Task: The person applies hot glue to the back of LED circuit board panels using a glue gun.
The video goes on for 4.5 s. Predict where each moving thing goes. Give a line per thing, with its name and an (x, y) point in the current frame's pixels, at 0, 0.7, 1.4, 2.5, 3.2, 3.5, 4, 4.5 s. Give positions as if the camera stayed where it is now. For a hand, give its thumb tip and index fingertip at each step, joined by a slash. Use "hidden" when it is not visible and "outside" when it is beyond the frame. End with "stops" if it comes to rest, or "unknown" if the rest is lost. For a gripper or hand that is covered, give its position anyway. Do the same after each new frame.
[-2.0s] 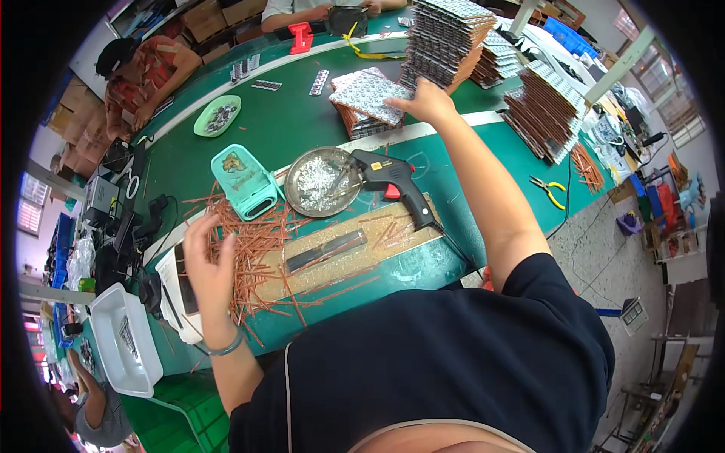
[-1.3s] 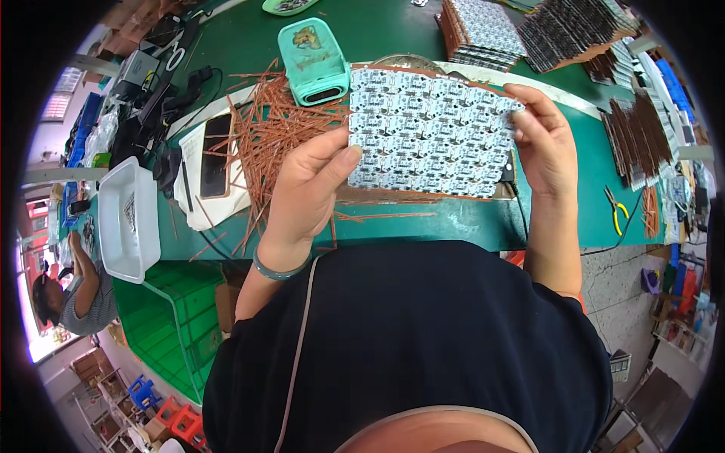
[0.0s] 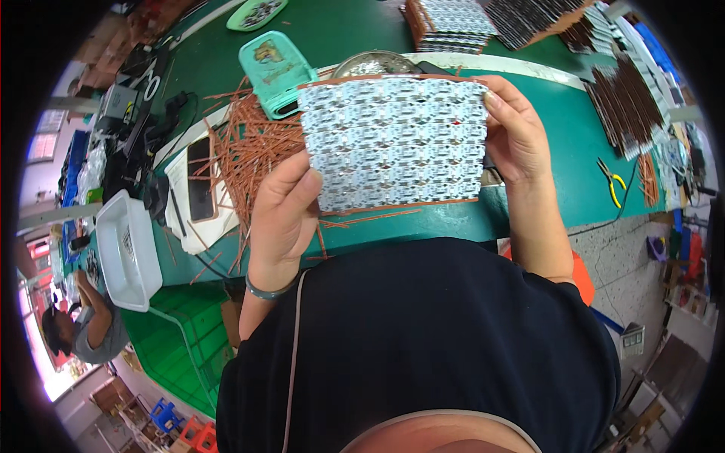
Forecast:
white LED circuit board panel: (395, 143) (399, 144) (399, 143) (398, 140) (373, 117) (362, 132) (360, 122) (340, 119)
thin brown panel edge strip: (391, 77) (397, 81) (395, 74) (394, 71) (365, 91) (355, 98) hidden hidden
left hand: (312, 176)/(331, 143) (310, 171)/(329, 145) (307, 165)/(332, 143) (303, 161)/(331, 139) (314, 149)/(318, 127) (315, 159)/(315, 150) (316, 150)/(318, 146) (338, 192)/(343, 175)
right hand: (488, 93)/(472, 81) (493, 102)/(475, 88) (492, 94)/(470, 81) (484, 90)/(458, 75) (425, 143)/(419, 108) (406, 143)/(406, 125) (401, 143)/(415, 135) (398, 144)/(387, 138)

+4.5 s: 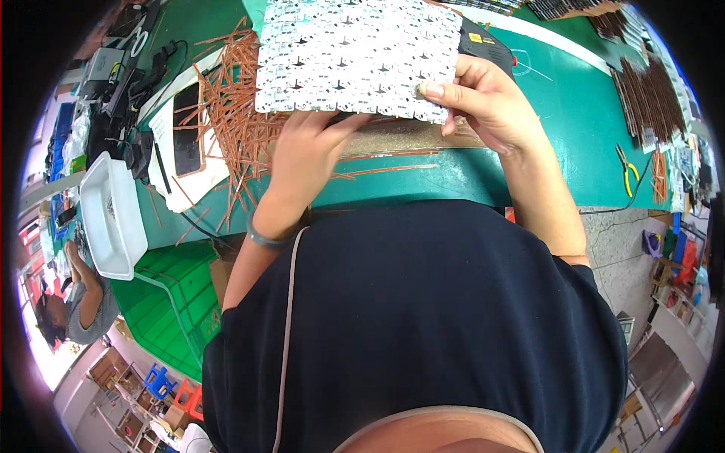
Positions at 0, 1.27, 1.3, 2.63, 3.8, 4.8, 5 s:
white LED circuit board panel: (356, 57) (406, 82) (405, 84) (349, 70) (338, 83) (393, 109) (378, 96)
left hand: (345, 139)/(353, 120) (280, 129)/(283, 117) (264, 129)/(266, 117) (240, 109)/(212, 82) (228, 119)/(245, 81) (295, 118)/(303, 119) (266, 88)/(271, 66)
right hand: (428, 87)/(412, 81) (456, 89)/(456, 74) (453, 89)/(453, 75) (417, 104)/(399, 88) (401, 124)/(391, 97) (477, 62)/(425, 49) (444, 78)/(432, 43)

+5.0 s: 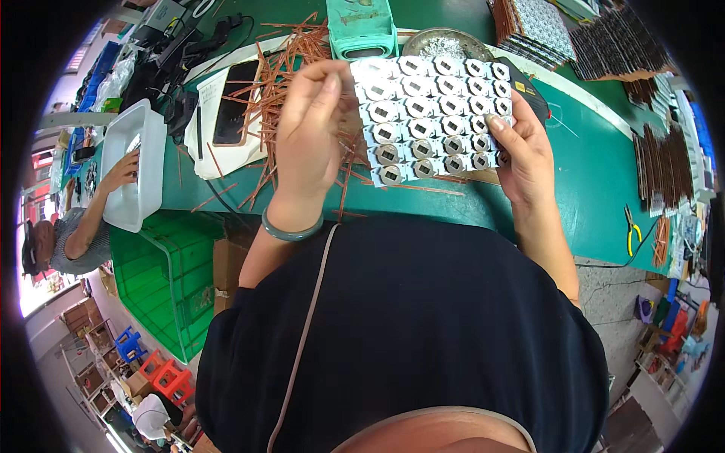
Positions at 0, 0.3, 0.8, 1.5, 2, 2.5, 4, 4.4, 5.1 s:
white LED circuit board panel: (433, 120) (432, 118) (425, 119) (383, 129) (397, 161) (360, 137) (401, 146) (392, 143) (419, 154)
left hand: (337, 84)/(346, 65) (336, 72)/(390, 68) (357, 84)/(388, 79) (356, 85)/(382, 86) (359, 118)/(389, 126) (364, 109)/(368, 106) (396, 109)/(410, 107) (380, 107)/(394, 107) (438, 192)/(398, 118)
right hand: (491, 118)/(486, 84) (486, 122)/(487, 89) (465, 122)/(459, 93) (461, 119)/(472, 99) (403, 211)/(398, 207) (459, 135)/(475, 118) (408, 154)/(399, 138) (432, 153)/(434, 126) (445, 173)/(435, 134)

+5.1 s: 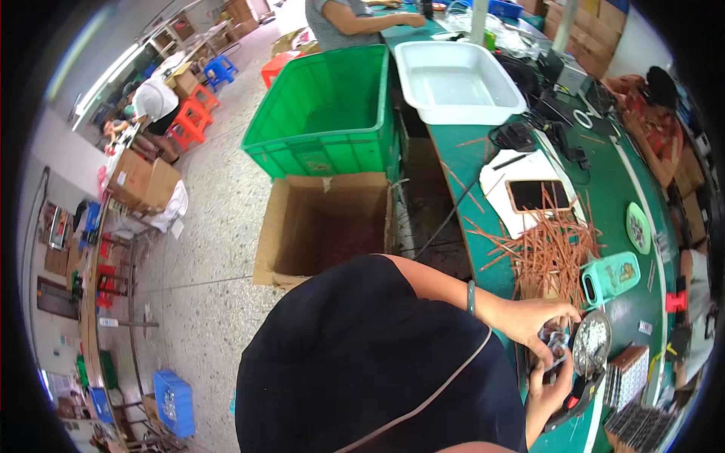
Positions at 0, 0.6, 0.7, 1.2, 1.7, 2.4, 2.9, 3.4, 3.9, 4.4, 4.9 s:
white LED circuit board panel: (555, 343) (517, 358) (520, 359) (517, 360) (517, 362) (514, 368) (581, 321) (585, 312) (576, 191) (535, 142) (492, 102)
left hand: (546, 365)/(576, 323) (501, 357)/(527, 349) (503, 357)/(529, 352) (502, 358)/(533, 348) (503, 356)/(536, 344) (499, 370)/(524, 360) (578, 290)/(573, 329) (580, 283)/(579, 322) (558, 160)/(569, 181) (492, 70)/(467, 50) (571, 196)/(578, 186)
right hand: (544, 363)/(564, 347) (508, 379)/(532, 368) (509, 377)/(533, 368) (506, 379)/(531, 369) (506, 378)/(539, 368) (530, 398)/(556, 402) (536, 401)/(555, 403) (534, 399)/(550, 398) (532, 405)/(544, 403) outside (620, 379)/(621, 398)

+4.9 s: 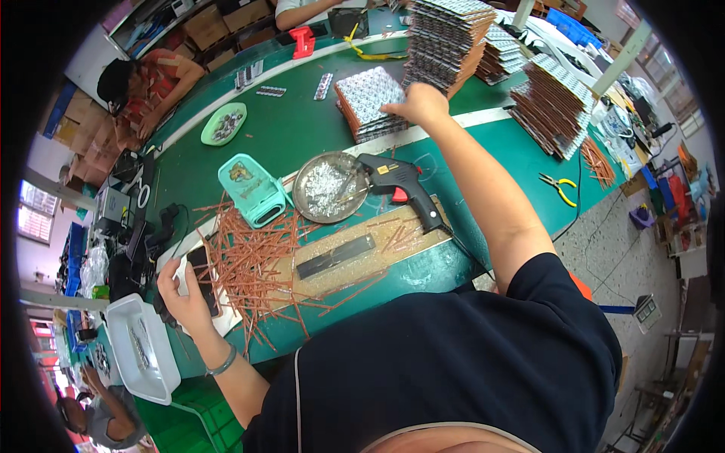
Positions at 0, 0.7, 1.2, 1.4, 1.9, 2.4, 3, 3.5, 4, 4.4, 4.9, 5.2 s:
white LED circuit board panel: (372, 94) (332, 234) (339, 236) (329, 232) (292, 224) (289, 228) (310, 247) (334, 237) (337, 239) (322, 209) (297, 214) (282, 229)
thin brown panel edge strip: hidden hidden hidden hidden hidden hidden hidden hidden hidden (324, 250) (287, 268) hidden
left hand: (187, 267)/(177, 259) (310, 253)/(307, 245) (315, 259)/(310, 256) (308, 252)/(304, 244) (314, 269)/(307, 257) (324, 276)/(316, 255) (286, 252)/(258, 221) (315, 260)/(308, 251) (317, 262)/(312, 255) (293, 260)/(292, 248) (315, 276)/(311, 262) (329, 278)/(323, 264)
right hand: (386, 111)/(411, 97) (368, 228)/(360, 208) (376, 230)/(373, 222) (367, 231)/(362, 210) (330, 239)/(316, 225) (333, 246)/(319, 230) (337, 236)/(309, 222) (367, 229)/(365, 211) (370, 236)/(368, 218) (358, 224)/(346, 206) (333, 240)/(326, 228) (324, 240)/(314, 235)

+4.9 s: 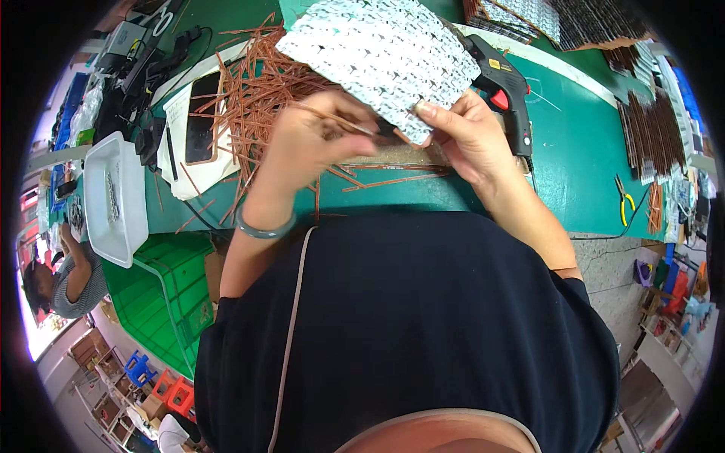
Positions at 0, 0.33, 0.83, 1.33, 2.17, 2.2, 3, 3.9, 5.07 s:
white LED circuit board panel: (382, 57) (350, 66) (390, 94) (399, 96) (408, 85) (408, 86) (409, 88) (405, 89) (338, 59)
black glue gun with red trigger: (502, 82) (502, 82) (502, 82) (502, 82) (502, 82) (502, 82) (502, 82) (502, 82) (556, 84)
left hand: (370, 141)/(370, 122) (387, 151)/(385, 131) (295, 112)/(310, 82) (292, 108)/(310, 76) (289, 89)/(311, 64) (289, 89)/(311, 64) unknown
right hand: (418, 107)/(409, 89) (406, 102)/(390, 91) (452, 135)/(443, 97) (495, 105)/(457, 98) (516, 102)/(465, 72) (515, 101)/(464, 73) (519, 114)/(470, 76) (497, 120)/(468, 87) (531, 149)/(546, 102)

